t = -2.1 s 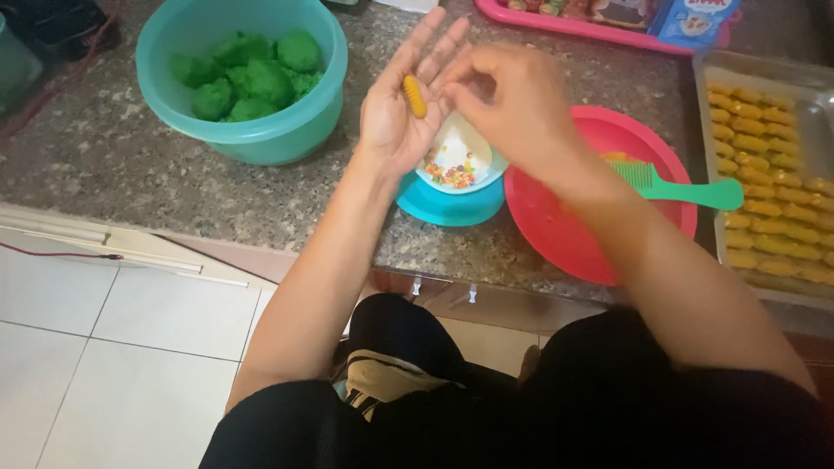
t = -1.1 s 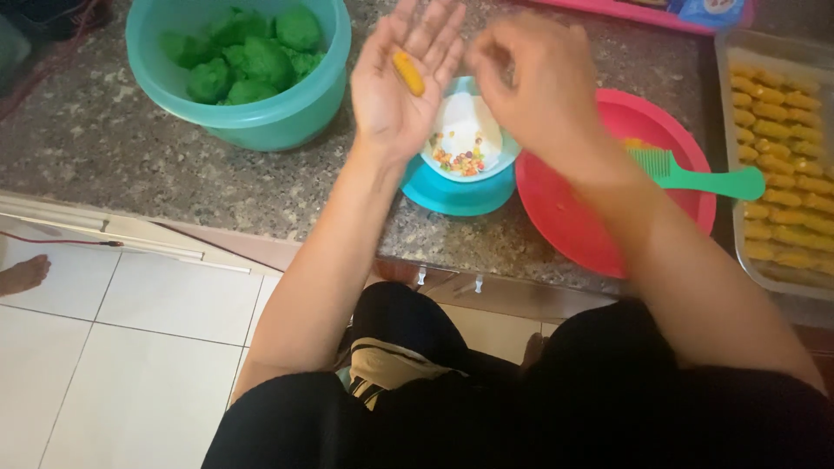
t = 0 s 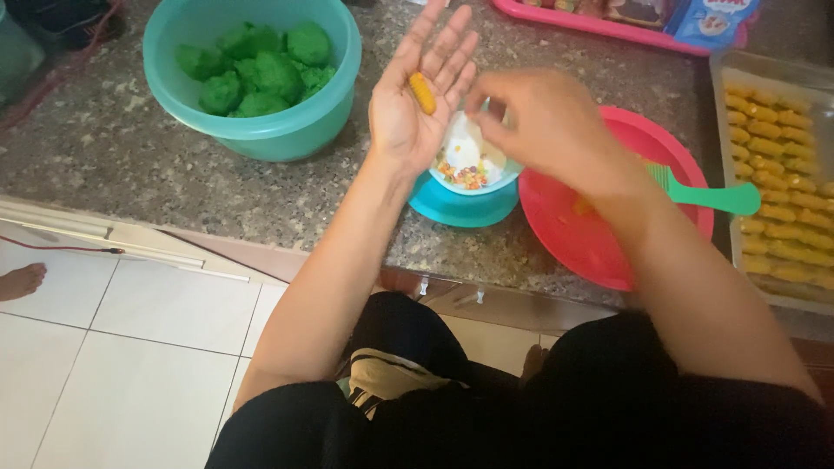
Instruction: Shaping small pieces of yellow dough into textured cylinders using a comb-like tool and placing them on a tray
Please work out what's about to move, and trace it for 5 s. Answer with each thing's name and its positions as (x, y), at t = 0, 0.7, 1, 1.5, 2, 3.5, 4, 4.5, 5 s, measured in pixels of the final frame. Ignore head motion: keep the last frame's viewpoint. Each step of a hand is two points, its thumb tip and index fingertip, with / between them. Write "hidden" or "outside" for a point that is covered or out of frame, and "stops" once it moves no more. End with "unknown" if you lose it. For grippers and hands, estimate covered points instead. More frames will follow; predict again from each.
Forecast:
ridged yellow dough cylinder: (422, 92) (429, 98) (427, 88) (433, 89) (427, 90) outside stops
left hand: (411, 42)/(438, 0) (423, 50)/(454, 6) (412, 52)/(451, 9) (390, 50)/(457, 7) (272, 98)/(346, 27) (424, 78)/(445, 51) (392, 89)/(414, 75) (401, 74)/(415, 50) (398, 88)/(422, 57)
right hand: (479, 127)/(477, 116) (432, 100)/(433, 87) (428, 101)/(442, 79) (430, 107)/(450, 90) (436, 114)/(439, 90) outside (827, 281)/(824, 257) (818, 240)/(805, 221) (819, 202)/(800, 185)

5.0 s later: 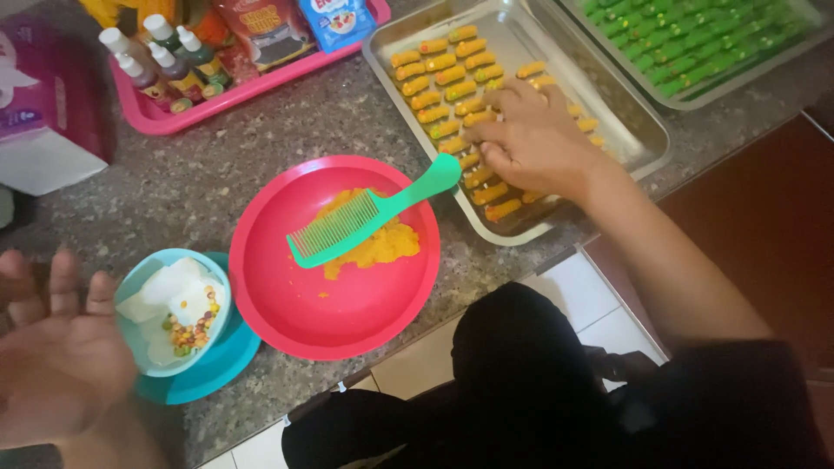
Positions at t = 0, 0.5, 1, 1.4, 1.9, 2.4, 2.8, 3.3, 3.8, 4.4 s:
green plastic comb: (379, 211) (379, 211) (379, 211) (379, 211) (379, 211) (379, 211) (371, 216) (334, 214) (343, 220) (343, 220)
left hand: outside/(13, 301) outside outside outside outside outside outside outside outside (184, 301)/(222, 225)
right hand: (487, 147)/(470, 138) (469, 127)/(449, 107) (453, 107)/(437, 86) (440, 89)/(424, 72) (430, 64)/(414, 46) (379, 157)/(381, 144) (375, 245)/(355, 217) (357, 226)/(339, 218) (379, 261)/(387, 246) (407, 240)/(411, 232)

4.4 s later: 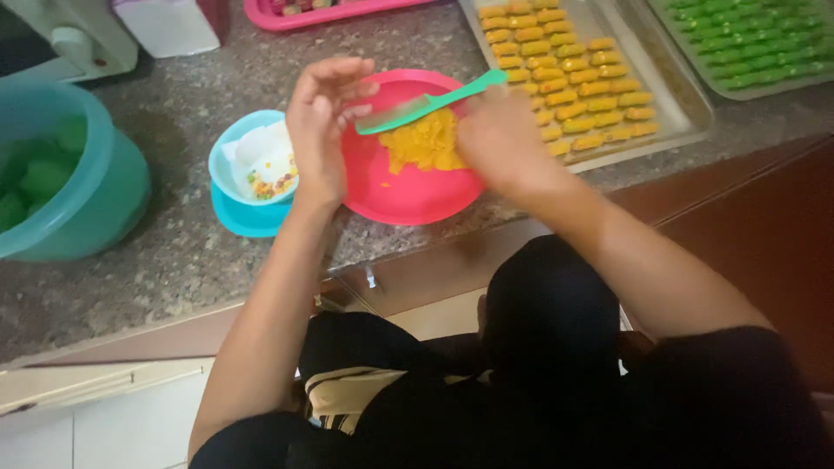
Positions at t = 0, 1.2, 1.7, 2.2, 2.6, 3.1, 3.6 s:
small lump of yellow dough: hidden (380, 105) (353, 105) (343, 107) (348, 103) (357, 109) (357, 110)
left hand: (321, 99)/(346, 65) (320, 44)/(377, 27) (304, 29)/(363, 10) (295, 35)/(350, 9) (298, 36)/(358, 14) (305, 41)/(356, 23) (329, 47)/(359, 26)
right hand: (470, 142)/(474, 137) (380, 112)/(373, 92) (372, 101)/(348, 90) (353, 120)/(346, 92) (349, 118)/(351, 89) (373, 89)/(370, 78) (360, 116)/(361, 94)

